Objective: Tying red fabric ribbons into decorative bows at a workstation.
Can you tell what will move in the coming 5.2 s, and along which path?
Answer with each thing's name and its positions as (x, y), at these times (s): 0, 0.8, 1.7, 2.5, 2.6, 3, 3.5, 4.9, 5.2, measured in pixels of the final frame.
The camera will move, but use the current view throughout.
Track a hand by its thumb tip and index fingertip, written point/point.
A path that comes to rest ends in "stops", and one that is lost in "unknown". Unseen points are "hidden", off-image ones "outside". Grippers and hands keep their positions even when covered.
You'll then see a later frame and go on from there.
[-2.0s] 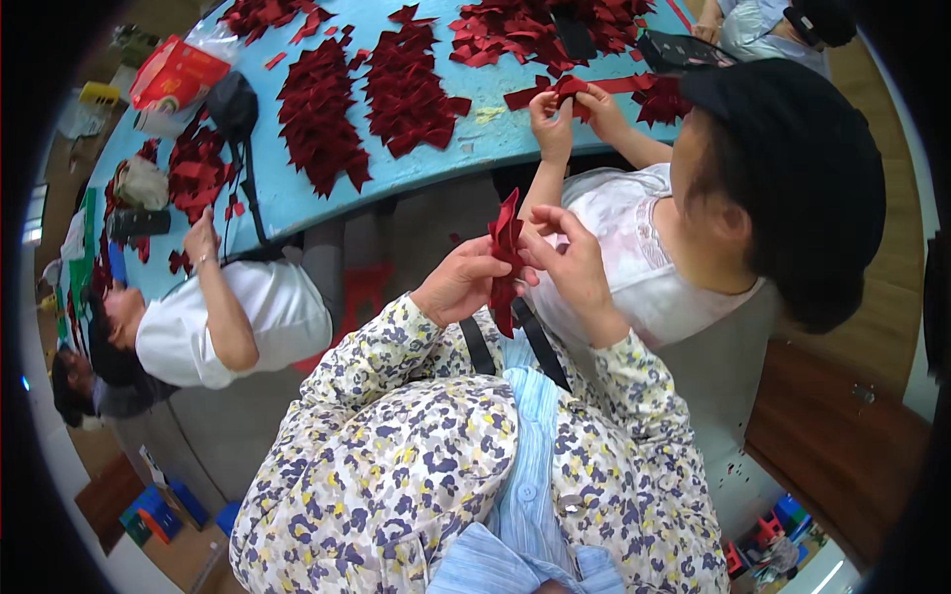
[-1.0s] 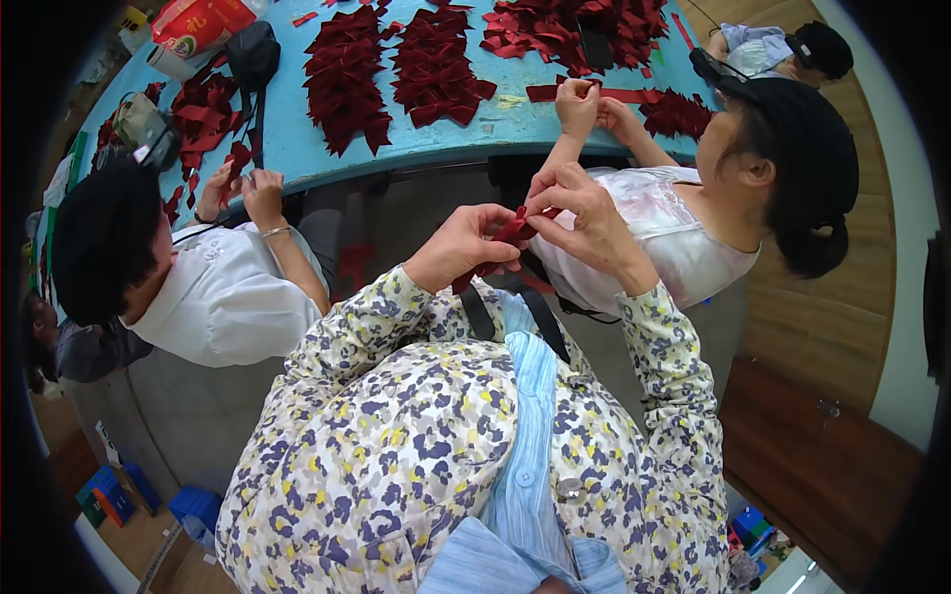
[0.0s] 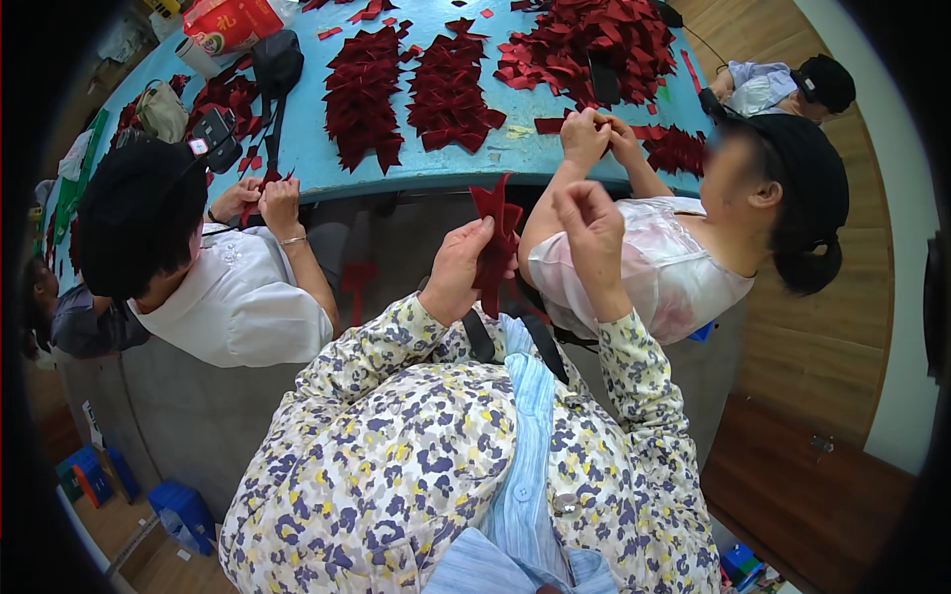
dark red ribbon bow: (498, 242) (490, 245) (494, 234) (493, 218) (490, 223) (487, 227) (499, 215) (507, 229) (504, 233)
left hand: (489, 220)/(515, 226) (477, 225)/(483, 227) (480, 225)/(482, 229) (489, 216)/(491, 211) (487, 219)/(489, 212) (481, 228)/(482, 225) (481, 229)/(483, 233) (497, 229)/(507, 221) (493, 232)/(505, 223)
right hand: (553, 198)/(557, 192) (513, 241)/(520, 234) (503, 228)/(502, 231) (502, 194)/(503, 196) (513, 194)/(510, 197) (498, 239)/(502, 240) (509, 231)/(511, 232) (524, 230)/(522, 226) (521, 229)/(521, 227)

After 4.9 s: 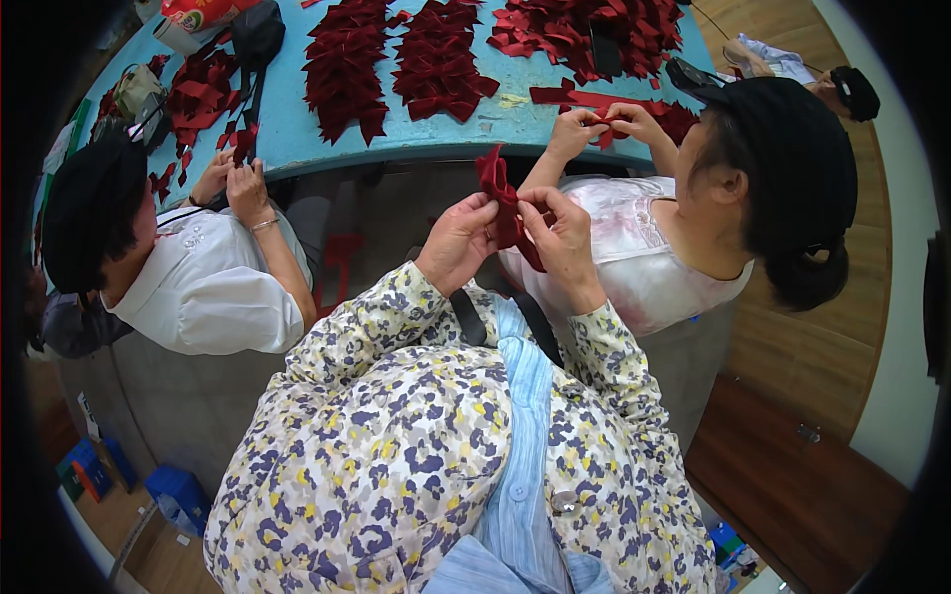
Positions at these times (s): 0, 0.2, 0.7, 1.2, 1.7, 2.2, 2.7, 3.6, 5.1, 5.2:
dark red ribbon bow: (505, 203) (501, 209) (497, 210) (498, 218) (498, 219) (501, 216) (508, 215) (505, 213) (520, 230) (523, 227)
left hand: (494, 203)/(505, 194) (489, 207)/(503, 197) (490, 209)/(495, 198) (494, 214)/(495, 205) (497, 220)/(501, 211) (495, 219)/(504, 208) (502, 220)/(513, 204) (505, 224)/(510, 207) (509, 239)/(505, 224) (515, 238)/(505, 228)
right hand: (525, 206)/(523, 201) (522, 205)/(521, 202) (519, 216)/(523, 211) (520, 217)/(523, 214) (517, 217)/(517, 218) (518, 219)/(515, 220) (539, 208)/(533, 207) (530, 215)/(531, 208) (544, 239)/(556, 237) (545, 249)/(558, 250)

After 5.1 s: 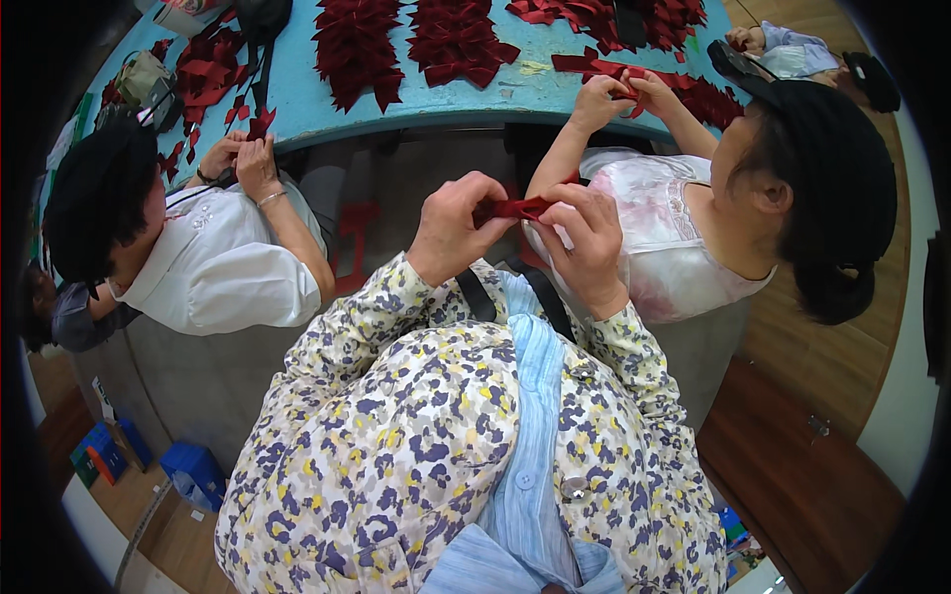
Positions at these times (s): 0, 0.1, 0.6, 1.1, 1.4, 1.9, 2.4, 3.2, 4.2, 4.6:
dark red ribbon bow: (516, 209) (519, 206) (523, 202) (525, 198) (517, 195) (503, 200) (494, 192) (507, 190) (475, 198) (497, 196)
left hand: (505, 219)/(500, 204) (511, 218)/(500, 208) (510, 216)/(501, 203) (514, 213)/(504, 204) (509, 208)/(501, 198) (495, 211)/(487, 203) (487, 205)/(478, 197) (498, 205)/(491, 195) (467, 216)/(457, 206) (488, 215)/(476, 204)
right hand: (541, 218)/(553, 216) (543, 229)/(556, 229) (546, 216)/(555, 207) (564, 187)/(567, 183) (626, 111)/(624, 102) (575, 139)/(565, 119) (584, 140)/(588, 134) (627, 98)/(625, 97) (627, 81)/(616, 77) (640, 59)/(625, 56)

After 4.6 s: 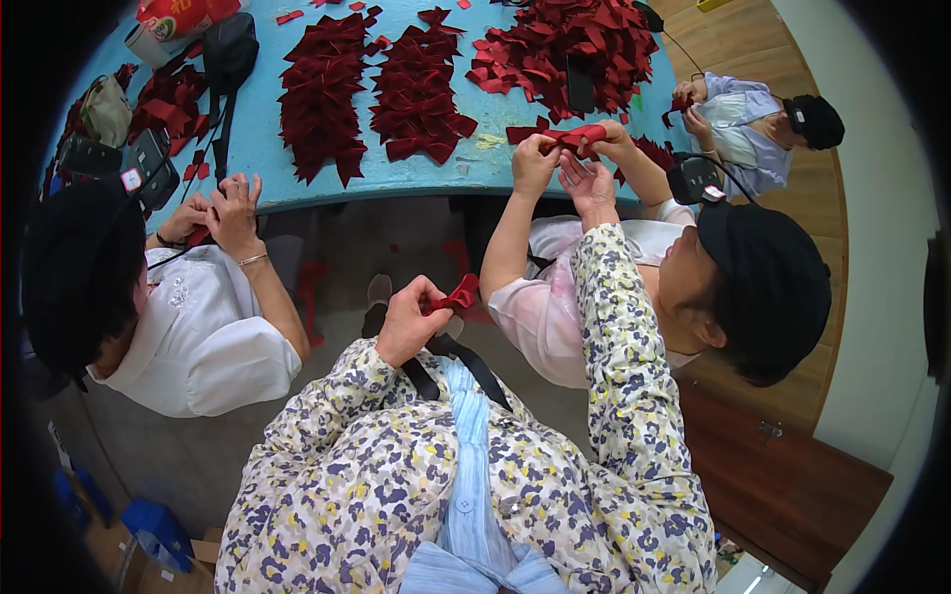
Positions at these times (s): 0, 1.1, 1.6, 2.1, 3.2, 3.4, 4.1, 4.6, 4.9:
dark red ribbon bow: (455, 297) (458, 292) (460, 145) (427, 111) hidden hidden hidden hidden hidden
red ribbon strip: (576, 140) (576, 140) (576, 140) (576, 140) (606, 85) (608, 81) (587, 102) (574, 119) (576, 132)
left hand: (448, 312)/(438, 303) (450, 305)/(443, 296) (455, 154)/(448, 149) (449, 117)/(446, 102) (589, 110)/(583, 86) (601, 96)/(589, 78) (581, 101)/(581, 101) (583, 110)/(587, 106) (580, 123)/(579, 121)
right hand: (588, 158)/(576, 152) (588, 138)/(585, 132) (592, 144)/(590, 140) (594, 129)/(598, 113) (608, 96)/(605, 90) (612, 83)/(609, 78) (623, 113)/(624, 113) (599, 109)/(589, 100) (595, 123)/(587, 117)

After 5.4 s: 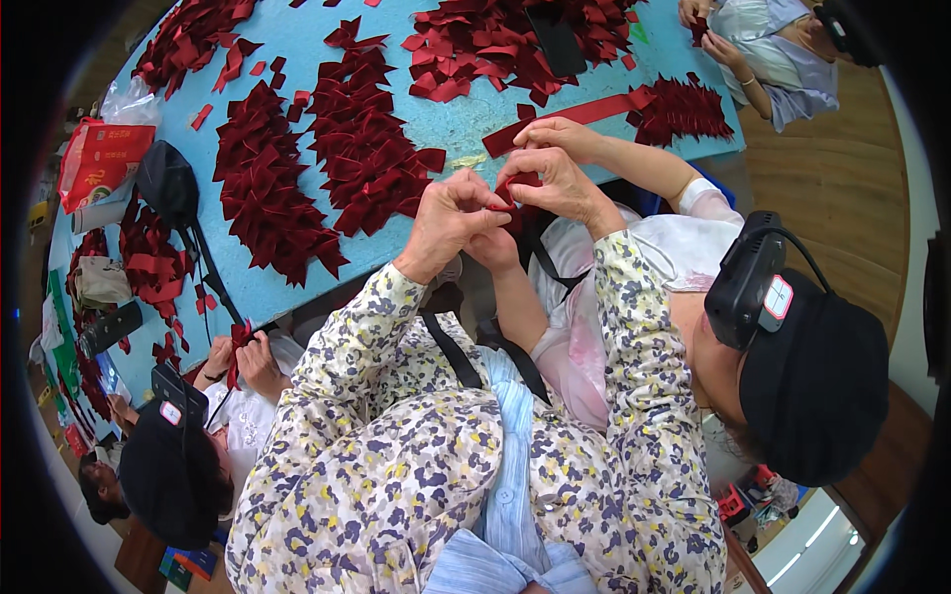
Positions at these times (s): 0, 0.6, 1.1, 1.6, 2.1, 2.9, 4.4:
red ribbon strip: (513, 200) (508, 208) (499, 208) (495, 204) (507, 200) (497, 195) (551, 195)
left hand: (504, 218)/(503, 208) (503, 215)/(498, 206) (498, 216)/(490, 193) (499, 215)/(493, 200) (500, 208)/(491, 204) (486, 189)/(489, 191) (558, 189)/(573, 179)
right hand: (512, 194)/(505, 184) (515, 200)/(508, 194) (509, 200)/(503, 193) (508, 200)/(509, 193) (525, 188)/(531, 180) (519, 205)/(515, 193) (542, 199)/(542, 186)

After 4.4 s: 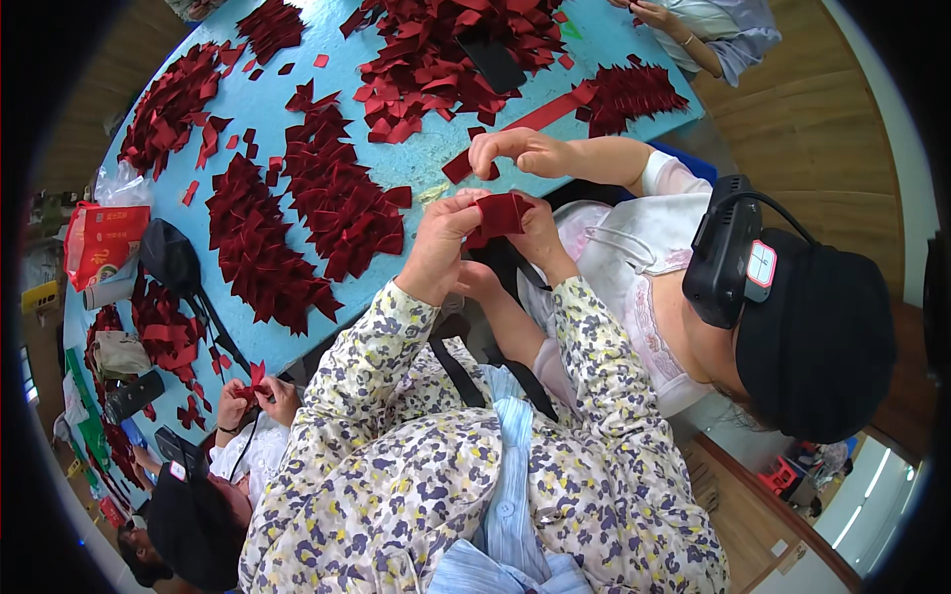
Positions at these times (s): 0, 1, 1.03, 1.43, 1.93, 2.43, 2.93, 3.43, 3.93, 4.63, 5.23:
red ribbon strip: (498, 215) (504, 233) (506, 233) (510, 226) (511, 202) (509, 233) (541, 191) (552, 194) (558, 199) (533, 190) (537, 210)
left hand: (481, 209)/(494, 196) (496, 247)/(506, 247) (497, 248)/(507, 248) (500, 251)/(510, 254) (505, 229)/(514, 231) (501, 199)/(508, 198) (530, 188)/(537, 181) (537, 185)/(542, 177) (539, 186)/(543, 181) (537, 211)/(545, 207) (529, 219)/(533, 217)
right hand: (488, 221)/(486, 209) (512, 197)/(508, 184) (512, 199)/(508, 185) (509, 189)/(507, 170) (526, 192)/(525, 166) (566, 317)/(541, 299) (569, 212)/(569, 209) (556, 221)/(572, 213) (569, 221)/(583, 205) (577, 173)/(577, 155) (543, 226)/(548, 218)

